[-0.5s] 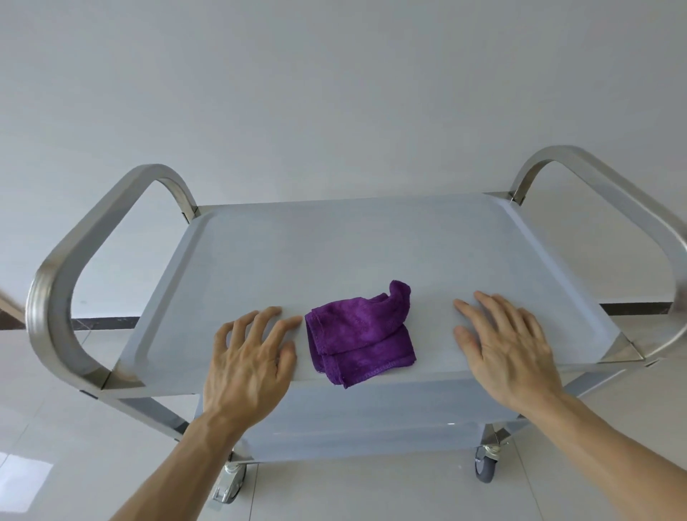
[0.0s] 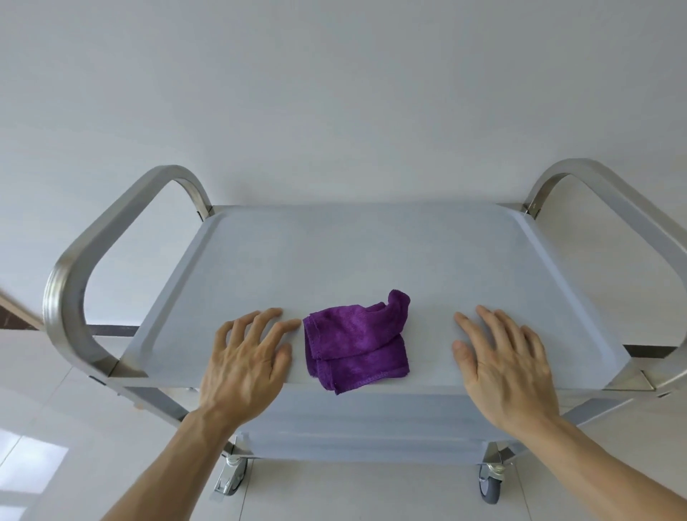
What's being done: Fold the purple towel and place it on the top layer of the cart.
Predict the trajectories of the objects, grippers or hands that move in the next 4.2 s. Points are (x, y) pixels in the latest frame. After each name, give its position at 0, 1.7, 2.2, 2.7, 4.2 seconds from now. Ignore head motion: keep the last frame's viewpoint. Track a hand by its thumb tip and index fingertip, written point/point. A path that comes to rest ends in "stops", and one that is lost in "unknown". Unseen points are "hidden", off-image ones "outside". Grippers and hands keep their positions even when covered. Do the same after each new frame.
purple towel: (356, 343) (345, 262) (330, 201) (300, 213) (176, 138)
left hand: (280, 344)/(292, 327) (318, 148)/(324, 166) (270, 63)/(298, 83) (229, 92)/(248, 120) outside
right hand: (463, 344)/(467, 325) (373, 166)/(367, 175) (288, 61)/(280, 46) (234, 54)/(240, 58) (213, 66)/(183, 56)

